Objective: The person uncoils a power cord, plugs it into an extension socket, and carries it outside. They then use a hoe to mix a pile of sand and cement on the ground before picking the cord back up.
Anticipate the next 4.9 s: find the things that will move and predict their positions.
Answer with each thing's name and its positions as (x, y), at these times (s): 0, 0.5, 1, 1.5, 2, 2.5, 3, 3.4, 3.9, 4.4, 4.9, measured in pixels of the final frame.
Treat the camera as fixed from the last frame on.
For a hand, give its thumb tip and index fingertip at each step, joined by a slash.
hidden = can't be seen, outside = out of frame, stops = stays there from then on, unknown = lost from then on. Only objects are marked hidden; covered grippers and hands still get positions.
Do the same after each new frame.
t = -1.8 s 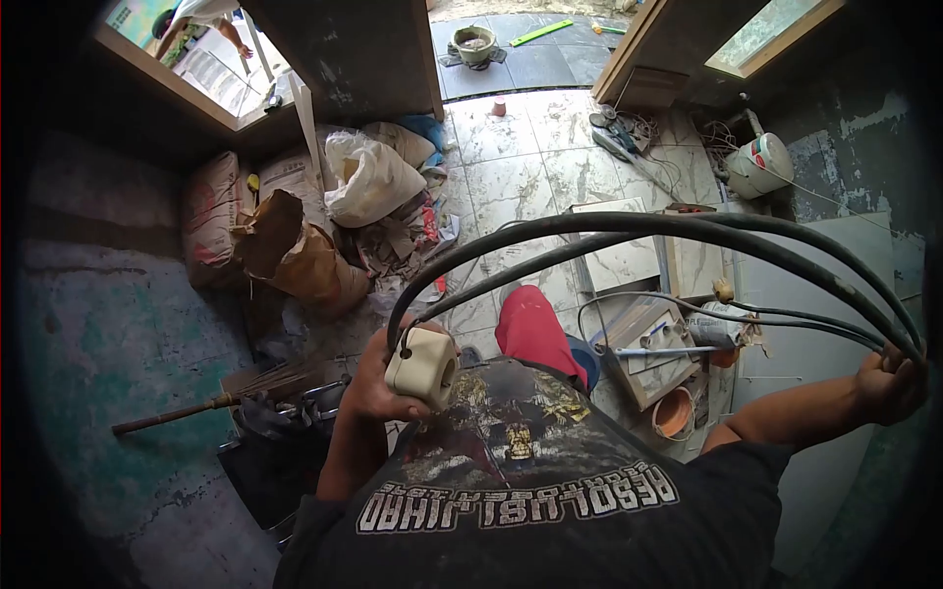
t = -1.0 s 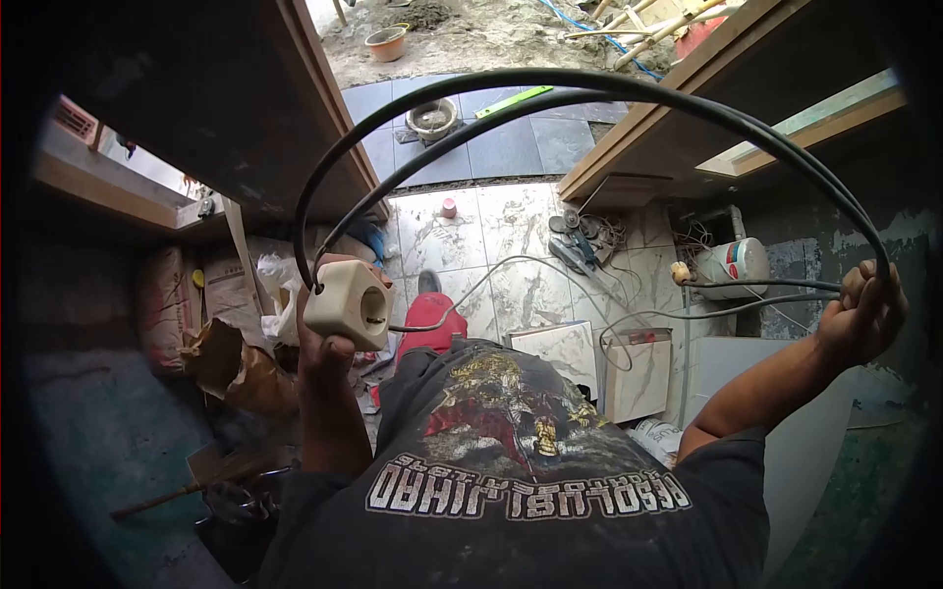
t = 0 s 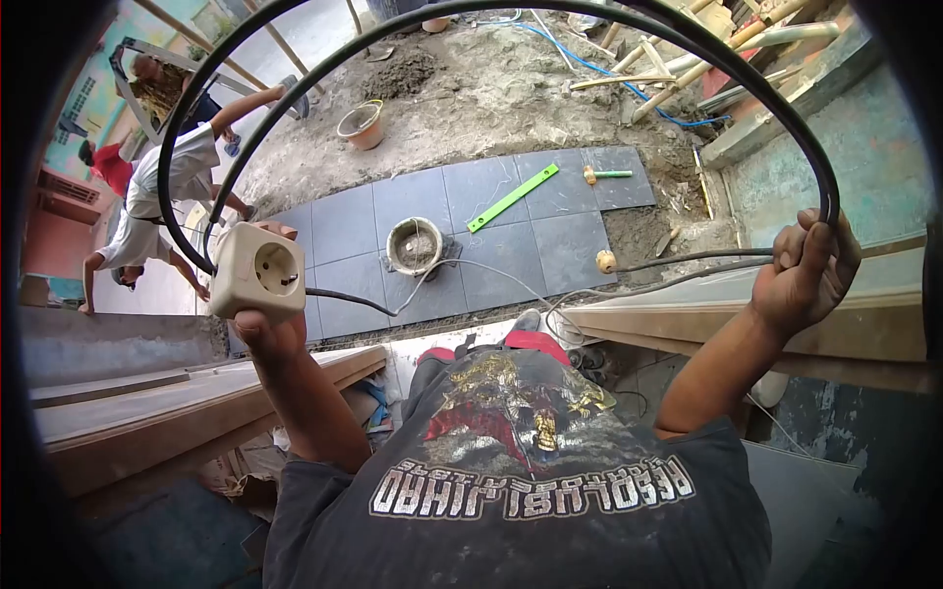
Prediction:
black extension cord with white socket: (259, 274) outside outside outside outside outside outside outside outside outside outside
left hand: (235, 332)/(246, 217) outside outside outside outside outside outside outside outside outside outside
right hand: (827, 234)/(835, 215) (792, 61)/(796, 57) outside outside outside outside outside outside outside outside outside

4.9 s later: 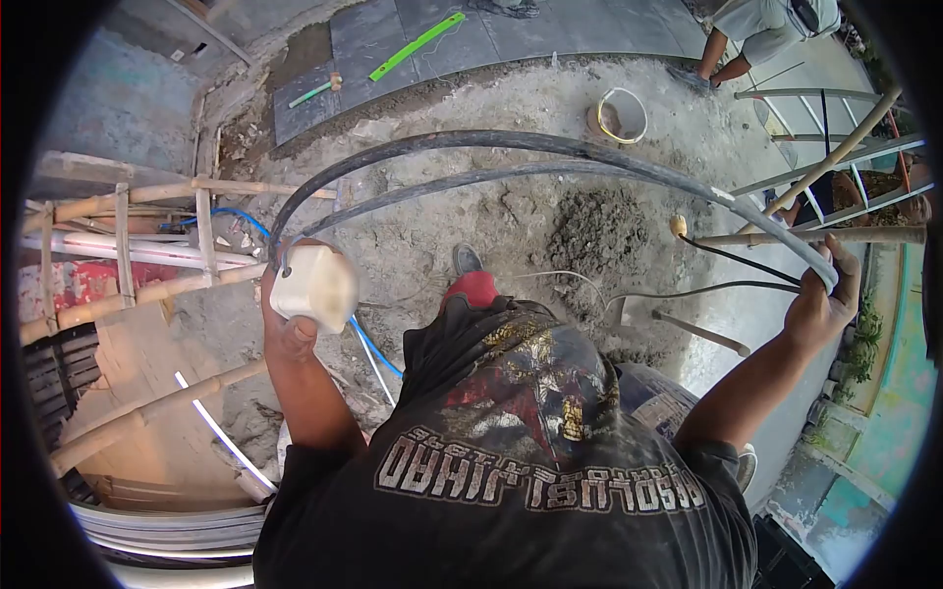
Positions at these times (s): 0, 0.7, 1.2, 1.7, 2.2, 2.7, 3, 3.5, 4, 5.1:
black extension cord with white socket: (314, 287) (260, 225) (235, 206) (238, 316) (246, 219) outside outside outside outside (569, 22)
left hand: (311, 330)/(324, 246) (259, 243)/(281, 214) (245, 232)/(258, 237) (250, 331)/(266, 328) (238, 251)/(241, 242) outside outside outside outside (573, 18)/(561, 22)
right hand: (820, 252)/(825, 242) outside outside outside outside outside outside (634, 27)/(636, 33) (569, 117)/(566, 129) (435, 96)/(431, 108)

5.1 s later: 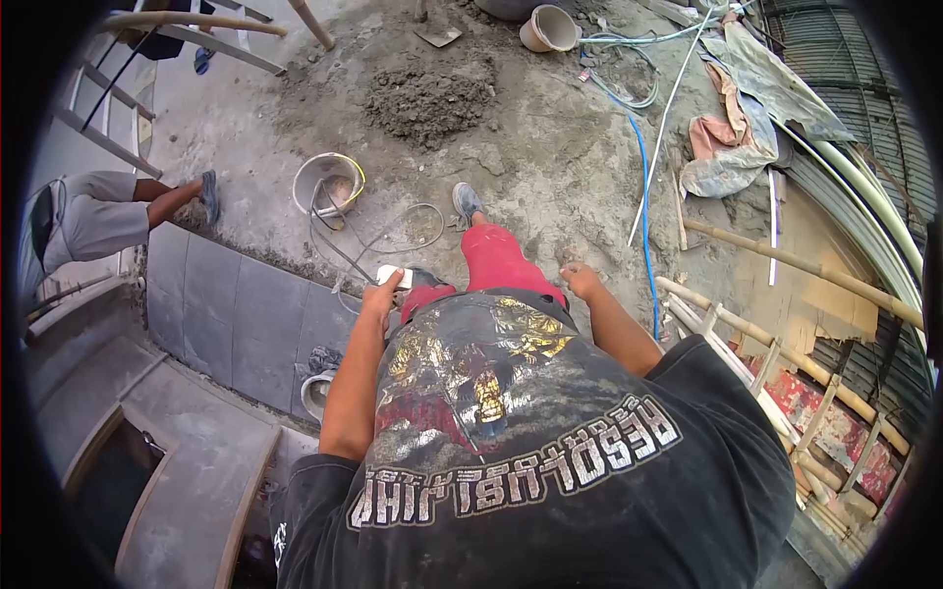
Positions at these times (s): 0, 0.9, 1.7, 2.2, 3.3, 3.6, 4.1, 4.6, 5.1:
black extension cord with white socket: (393, 277) (420, 256) (395, 233) stops
wooden-handled hoe: (423, 15) (423, 15) (423, 15) (423, 15) outside outside outside outside outside
left hand: (403, 271)/(401, 281) (425, 248)/(418, 265) (389, 149)/(382, 159) (453, 16)/(444, 23) outside outside outside outside outside
right hand: (563, 273)/(565, 268) (714, 192)/(712, 192) (650, 183)/(647, 188) (671, 149)/(668, 155) (614, 106)/(608, 113) (658, 103)/(655, 111) (643, 80)/(640, 90) (630, 108)/(625, 114) (631, 159)/(624, 162)

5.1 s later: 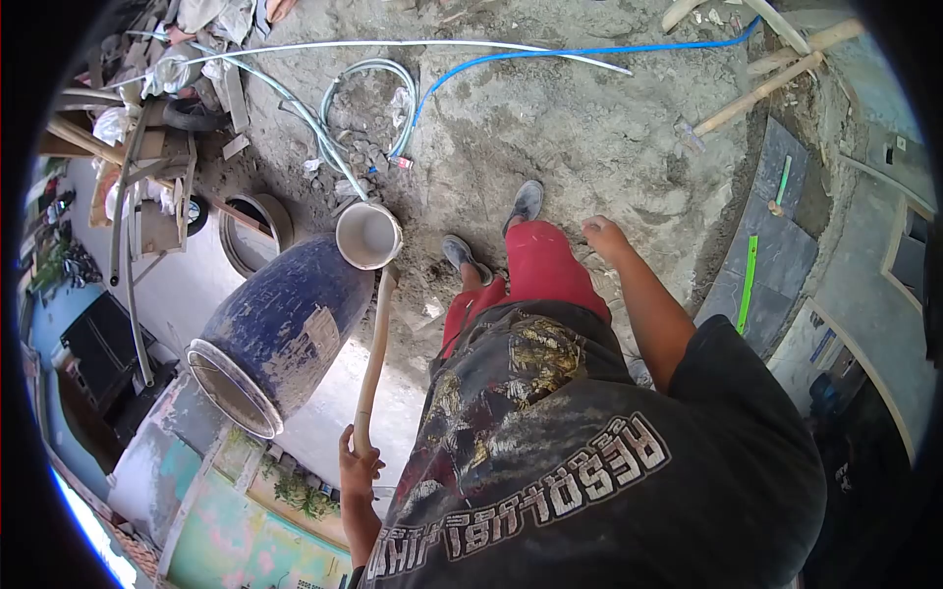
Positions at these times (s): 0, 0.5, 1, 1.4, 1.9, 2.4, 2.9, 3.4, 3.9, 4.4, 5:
wooden-handled hoe: (377, 353) (475, 241) (503, 213) (504, 155) (511, 155) (466, 56) (484, 152) (431, 86) (463, 147) (490, 87) (488, 107)
left hand: (375, 454)/(353, 429) (445, 394)/(425, 349) (480, 280)/(544, 247) (533, 42)/(569, 53) (507, 61)/(518, 65) outside (456, 71)/(465, 71) outside (429, 39)/(440, 38) (433, 2)/(442, 0) outside
right hand: (582, 229)/(582, 228) (552, 240)/(545, 243) (611, 203)/(600, 203) (596, 208)/(592, 206) (584, 191)/(581, 190) (513, 74)/(510, 85) (531, 187)/(527, 185) (462, 106)/(454, 116) (496, 173)/(493, 177) (524, 113)/(516, 120) (533, 122)/(530, 130)

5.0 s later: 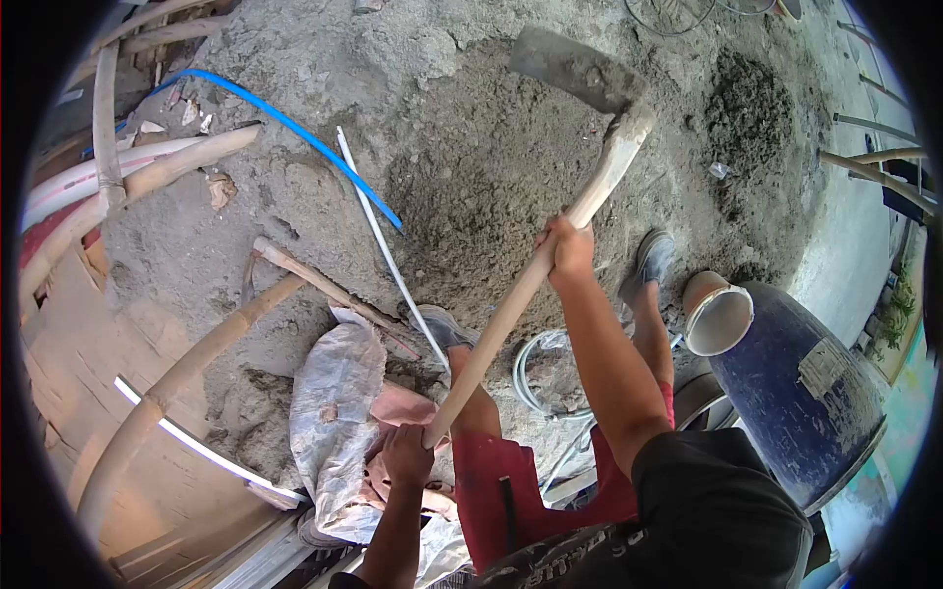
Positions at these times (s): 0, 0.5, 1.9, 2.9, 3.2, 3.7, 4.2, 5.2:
wooden-handled hoe: (538, 268) (471, 316) (681, 209) (644, 317) (675, 219) (629, 347) (623, 308) (525, 331)
left hand: (427, 439)/(422, 435) (438, 492)/(431, 486) (555, 361)/(556, 346) (480, 503)/(476, 501) (594, 355)/(592, 339) (496, 527)/(490, 523) (484, 482)/(478, 478) (416, 483)/(412, 478)
right hand: (550, 222)/(562, 216) (470, 276)/(489, 271) (691, 171)/(691, 171) (611, 302)/(612, 301) (691, 162)/(690, 165) (597, 322)/(602, 322) (612, 277)/(613, 276) (530, 295)/(534, 294)

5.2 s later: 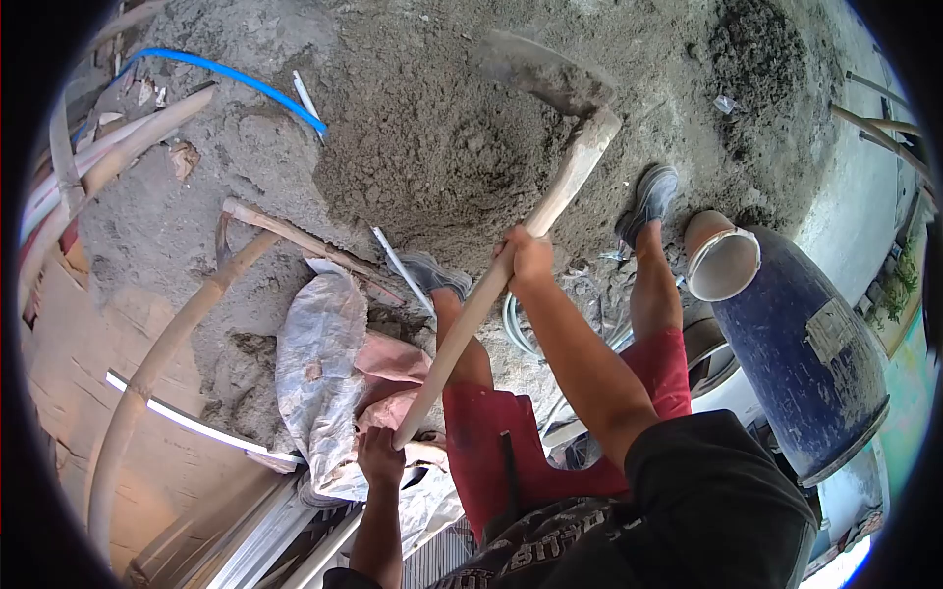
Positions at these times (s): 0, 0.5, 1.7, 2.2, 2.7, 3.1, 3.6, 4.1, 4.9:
wooden-handled hoe: (498, 275) (427, 314) hidden hidden hidden hidden hidden hidden hidden
left hand: (397, 444)/(393, 439) (392, 482)/(387, 481) (129, 477)/(78, 442) unknown
right hand: (508, 231)/(513, 230) (431, 305)/(438, 294) (721, 313)/(719, 307) (787, 384)/(782, 381) (892, 316)/(885, 304) (897, 302)/(885, 291) (869, 315)/(861, 311) (878, 313)/(874, 311) (913, 239)/(907, 236)

